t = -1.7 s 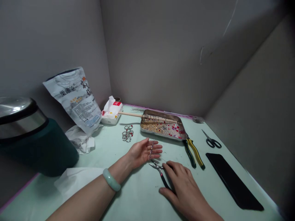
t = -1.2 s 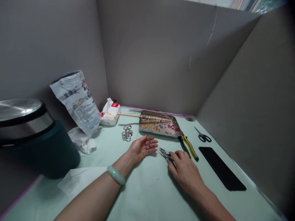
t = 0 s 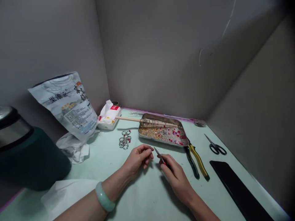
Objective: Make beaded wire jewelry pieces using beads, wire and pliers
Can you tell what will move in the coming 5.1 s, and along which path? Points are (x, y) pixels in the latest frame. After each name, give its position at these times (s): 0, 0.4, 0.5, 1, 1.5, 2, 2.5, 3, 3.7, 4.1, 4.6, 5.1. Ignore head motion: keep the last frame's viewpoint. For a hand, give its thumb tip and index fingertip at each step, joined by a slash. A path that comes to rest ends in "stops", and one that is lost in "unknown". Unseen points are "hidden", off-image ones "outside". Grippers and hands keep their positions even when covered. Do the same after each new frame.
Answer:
right hand: (163, 163)/(158, 158) (162, 165)/(159, 160) (162, 165)/(159, 160) (162, 165)/(159, 162) (162, 165)/(159, 164) (161, 166)/(159, 165) (160, 164)/(156, 166) (160, 164)/(156, 166) (161, 165)/(159, 167) (161, 164)/(158, 166) (162, 165)/(160, 162) (162, 165)/(159, 163)

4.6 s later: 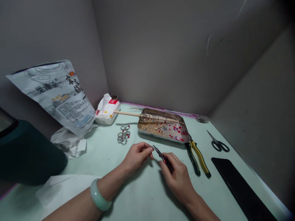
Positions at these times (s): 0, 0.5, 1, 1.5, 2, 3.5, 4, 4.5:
left hand: (154, 148)/(153, 151) (154, 148)/(152, 150) (154, 148)/(153, 151) (154, 149)/(153, 152) (152, 150)/(153, 155) stops
right hand: (162, 161)/(159, 159) (161, 162)/(159, 159) (161, 163)/(159, 159) (165, 159)/(161, 154) (164, 161)/(161, 158) (168, 160)/(163, 153) (166, 162)/(162, 157) (165, 162)/(161, 158)

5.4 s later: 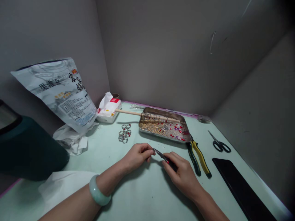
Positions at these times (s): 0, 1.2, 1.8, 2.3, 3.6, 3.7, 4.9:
left hand: (155, 151)/(155, 155) (155, 148)/(155, 153) (155, 148)/(154, 153) (154, 150)/(154, 154) (153, 146)/(153, 149) stops

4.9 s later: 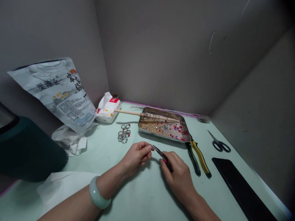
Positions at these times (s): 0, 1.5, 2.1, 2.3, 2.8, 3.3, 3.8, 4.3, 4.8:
black-handled needle-nose pliers: (163, 157) (163, 157) (163, 157) (163, 157) (164, 157) (169, 161) (167, 165) (168, 158) (166, 156)
beaded wire ring: (153, 147) (153, 148) (153, 148) (153, 148) (153, 148) (154, 155) (151, 162) (153, 151) (152, 146)
left hand: (154, 146)/(154, 151) (154, 147)/(154, 151) (154, 146)/(154, 151) (154, 147)/(154, 151) (155, 148)/(154, 153) (154, 155)/(155, 160) (151, 164)/(150, 171) (153, 150)/(153, 155) (153, 145)/(153, 149)
right hand: (163, 160)/(160, 156) (164, 160)/(160, 155) (163, 160)/(161, 155) (164, 160)/(161, 155) (165, 160)/(161, 155) (168, 164)/(163, 163) (170, 168)/(164, 165) (169, 161)/(164, 155) (165, 158)/(162, 156)

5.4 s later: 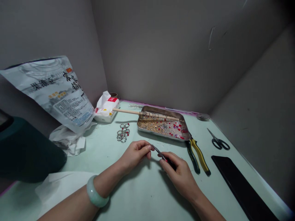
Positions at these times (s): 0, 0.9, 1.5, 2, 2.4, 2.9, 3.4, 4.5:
left hand: (154, 146)/(154, 150) (154, 146)/(154, 151) (154, 148)/(154, 153) (153, 151)/(154, 157) (153, 147)/(153, 151) stops

